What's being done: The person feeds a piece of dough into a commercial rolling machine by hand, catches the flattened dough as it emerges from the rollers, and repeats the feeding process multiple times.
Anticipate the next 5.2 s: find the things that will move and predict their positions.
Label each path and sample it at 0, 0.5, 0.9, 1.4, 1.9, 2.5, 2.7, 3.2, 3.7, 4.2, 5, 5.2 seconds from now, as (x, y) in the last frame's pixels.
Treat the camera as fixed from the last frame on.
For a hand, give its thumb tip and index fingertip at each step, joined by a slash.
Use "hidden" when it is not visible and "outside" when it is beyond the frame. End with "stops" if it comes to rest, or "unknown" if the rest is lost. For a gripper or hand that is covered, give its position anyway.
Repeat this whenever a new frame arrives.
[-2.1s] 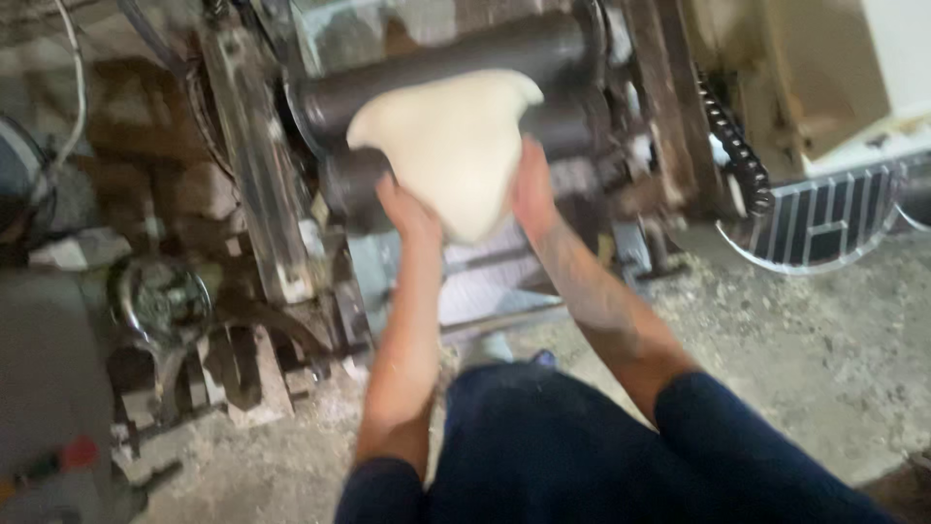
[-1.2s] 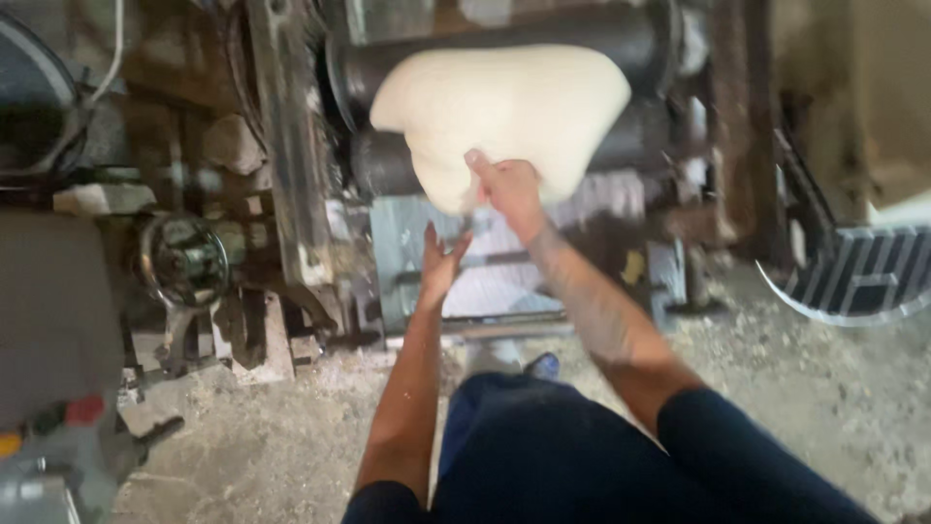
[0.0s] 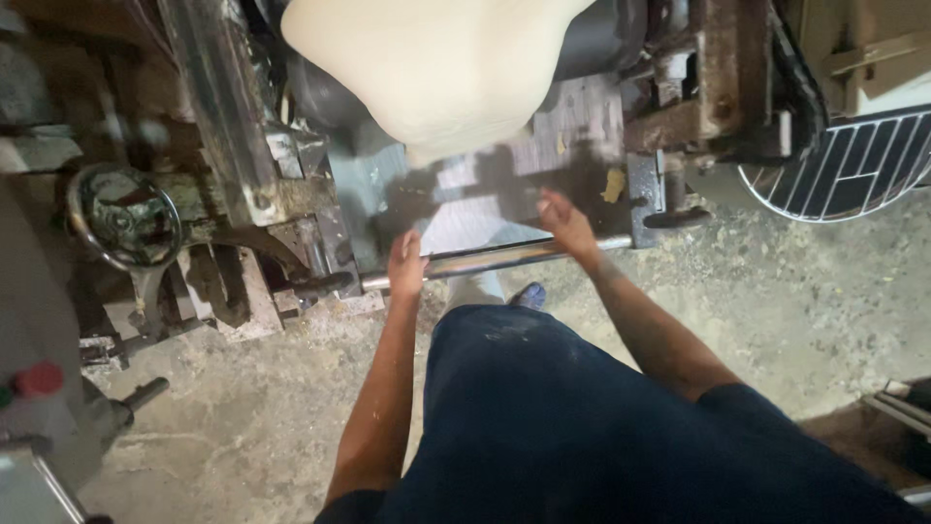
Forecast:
large piece of pale dough: (439, 61) (488, 100) (454, 85) (461, 81) (497, 107) (476, 27) (466, 24) (458, 87) (454, 129) (458, 96) (490, 0) (497, 28)
left hand: (413, 238)/(412, 234) (447, 149)/(452, 140) (398, 80)/(417, 73) (409, 260)/(401, 247) (435, 157)/(452, 154) (390, 48)/(411, 32) (387, 166)/(399, 146) (413, 215)/(413, 211) (398, 194)/(410, 188) (396, 134)/(417, 116) (433, 232)/(419, 221) (462, 196)/(427, 179)
right hand: (541, 207)/(538, 192) (533, 141)/(530, 117) (515, 51)/(491, 42) (571, 231)/(567, 227) (567, 131)/(539, 125) (573, 7)/outside (587, 137)/(577, 121) (526, 212)/(523, 203) (537, 176)/(535, 161) (531, 107)/(514, 95) (480, 99)/(480, 128) outside/(468, 51)

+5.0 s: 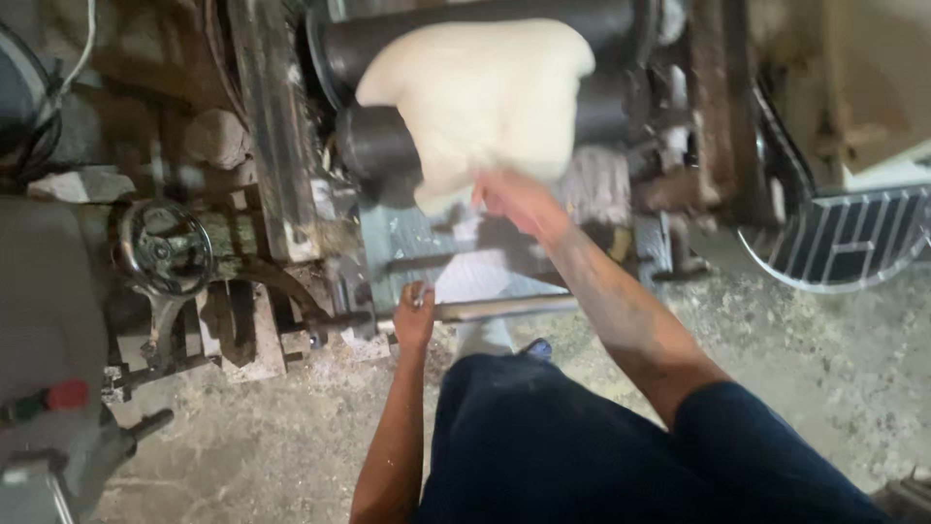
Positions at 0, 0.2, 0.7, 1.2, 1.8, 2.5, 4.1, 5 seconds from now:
large piece of pale dough: (483, 102) (489, 123) (483, 179) (453, 74) (471, 162) (471, 95) (450, 67) (491, 201)
left hand: (433, 291)/(420, 281) (460, 259)/(429, 243) (425, 283)/(413, 271) (469, 237)/(459, 228) (462, 240)/(453, 227) (413, 109)/(426, 107) (451, 224)/(450, 211) (432, 267)/(438, 262)
right hand: (475, 179)/(475, 202) (444, 101)/(465, 140) (393, 111)/(422, 126) (513, 259)/(515, 252) (565, 205)/(556, 203) (559, 95)/(532, 81) (604, 215)/(592, 212) (573, 224)/(560, 225)

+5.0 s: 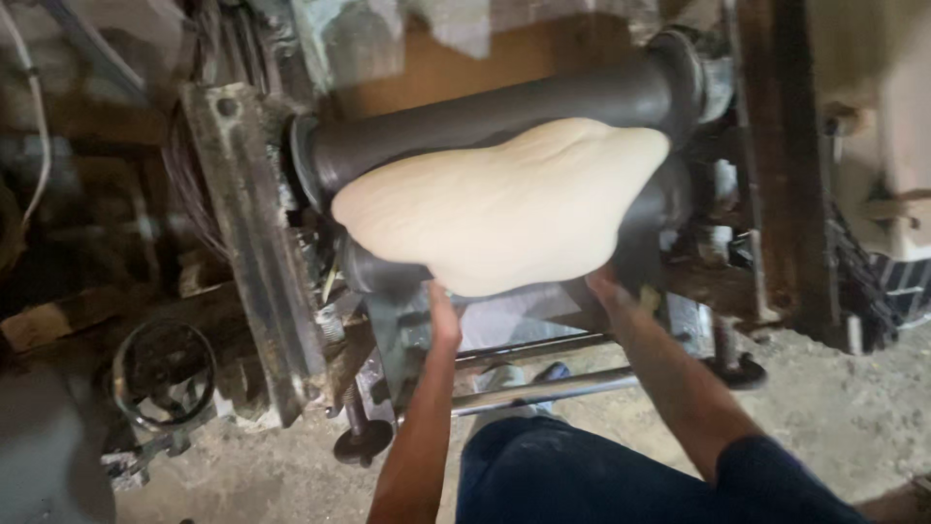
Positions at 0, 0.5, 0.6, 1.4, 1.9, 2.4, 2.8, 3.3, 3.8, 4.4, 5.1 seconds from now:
large piece of pale dough: (498, 204) (528, 178) (531, 189) (504, 153) (488, 183) (471, 132) (480, 114) (583, 138) (525, 82) (490, 115) (485, 192)
left hand: (435, 282)/(442, 270) (476, 230)/(516, 222) (462, 214)/(503, 203) (424, 278)/(425, 268) (431, 222)/(455, 204) (371, 206)/(388, 174) (440, 317)/(436, 313) (496, 195)/(517, 195) (451, 148)/(466, 131) (447, 313)/(448, 304) (423, 231)/(449, 214)
right hand: (589, 230)/(574, 226) (597, 199)/(562, 186) (601, 189)/(568, 171) (604, 232)/(593, 231) (546, 206)/(529, 185) (593, 158)/(570, 129) (579, 274)/(577, 262) (596, 157)/(575, 149) (581, 93)/(537, 71) (589, 301)/(585, 290) (551, 222)/(539, 202)

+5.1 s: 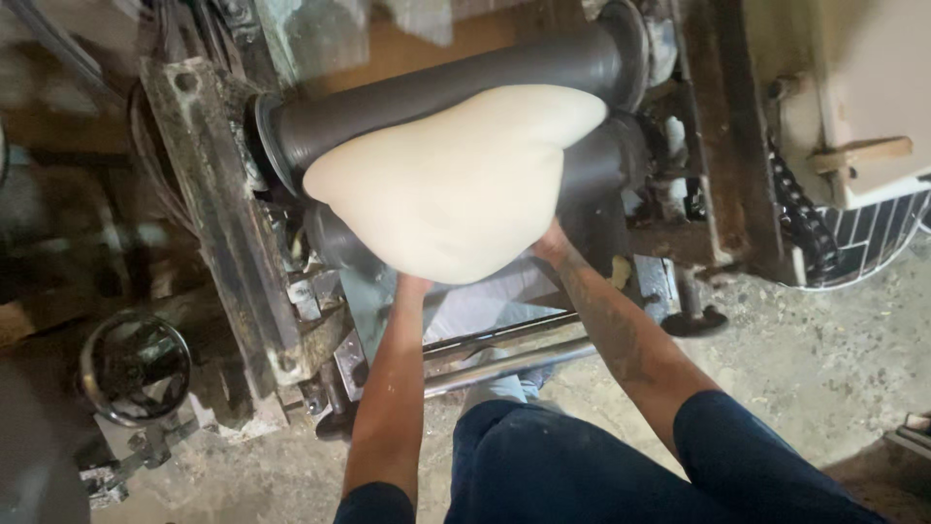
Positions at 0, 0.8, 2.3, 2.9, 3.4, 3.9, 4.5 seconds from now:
large piece of pale dough: (454, 180) (401, 113) (466, 106) (460, 134) (475, 155) (464, 121) (495, 137)
left hand: (398, 223)/(422, 206) (378, 306)/(372, 296) (430, 247)/(426, 234) (426, 257)/(427, 255) (426, 205)/(449, 186) (379, 200)/(384, 185) (474, 244)/(442, 225)
right hand: (517, 204)/(505, 187) (541, 265)/(538, 253) (550, 235)/(543, 225) (564, 214)/(555, 212) (557, 173)/(527, 164) (583, 160)/(558, 139) (453, 139)/(469, 177)

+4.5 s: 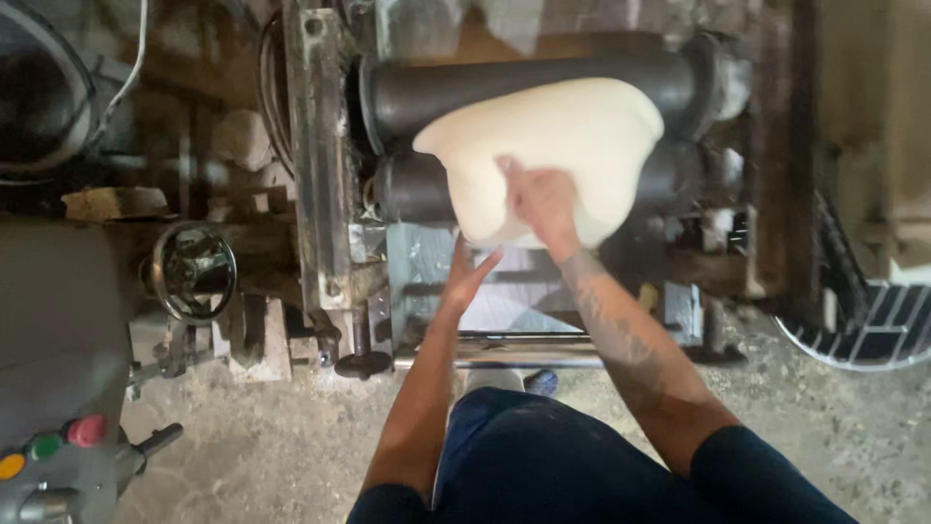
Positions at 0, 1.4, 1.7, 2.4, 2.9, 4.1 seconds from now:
large piece of pale dough: (541, 157) (505, 194) (515, 208) (509, 128) (509, 167) (506, 96)
left hand: (496, 255)/(469, 232) (449, 230)/(465, 218) (428, 279)/(435, 268) (449, 159)/(464, 148) (428, 273)/(440, 267) (434, 261)/(438, 254)
right hand: (503, 151)/(509, 189) (564, 221)/(551, 207) (605, 268)/(596, 252) (570, 157)/(542, 144) (609, 248)/(586, 247) (600, 265)/(596, 261)

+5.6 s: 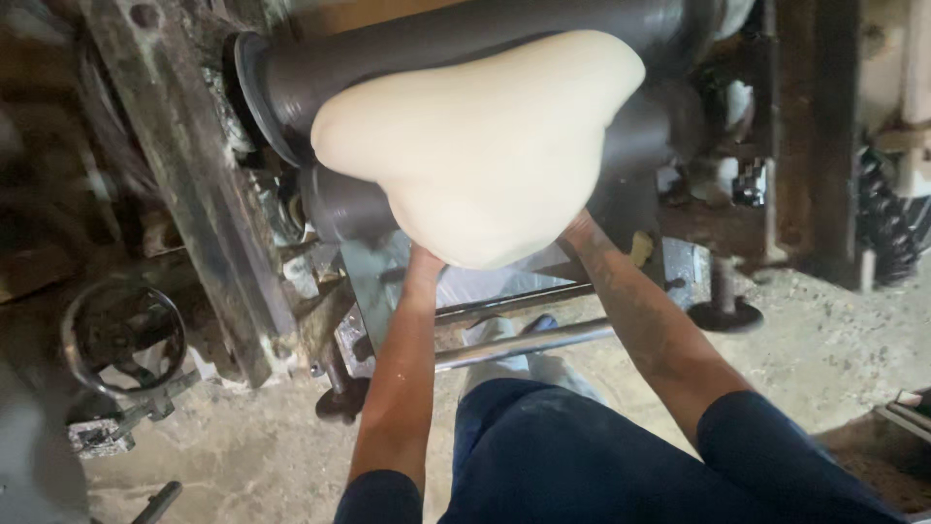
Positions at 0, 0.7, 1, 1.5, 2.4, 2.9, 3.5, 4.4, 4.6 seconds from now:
large piece of pale dough: (483, 146) (499, 49) (452, 26) (461, 102) (452, 60) (474, 114) (460, 92) (471, 77) (480, 112)
left hand: (424, 203)/(442, 189) (406, 172)/(407, 152) (431, 259)/(423, 249) (399, 169)/(428, 146) (409, 265)/(415, 255) (413, 199)/(424, 189) (406, 140)/(441, 119) (436, 253)/(427, 252) (423, 202)/(425, 197)
right hand: (539, 173)/(524, 156) (595, 167)/(579, 147) (564, 243)/(563, 231) (543, 138)/(517, 126) (579, 227)/(570, 218) (554, 156)/(542, 150) (551, 100)/(504, 95) (582, 207)/(576, 204) (560, 168)/(549, 162)

